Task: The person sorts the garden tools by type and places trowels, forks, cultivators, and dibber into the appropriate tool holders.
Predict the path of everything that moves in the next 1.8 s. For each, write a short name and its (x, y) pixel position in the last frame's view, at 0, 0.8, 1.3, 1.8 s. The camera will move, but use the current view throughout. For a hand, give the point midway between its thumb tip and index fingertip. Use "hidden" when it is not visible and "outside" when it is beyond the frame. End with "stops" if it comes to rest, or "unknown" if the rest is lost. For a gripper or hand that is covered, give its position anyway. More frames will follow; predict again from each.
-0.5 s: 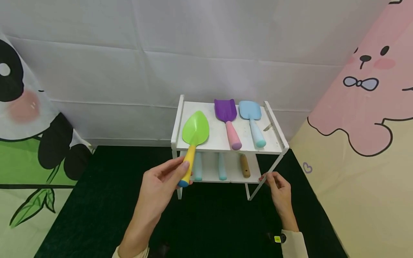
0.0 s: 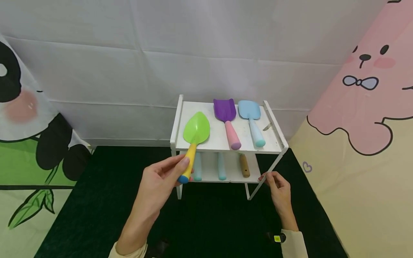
green trowel with yellow handle: (194, 143) (196, 132) (197, 127) (198, 122)
left hand: (181, 156) (186, 146) (189, 143) (190, 141)

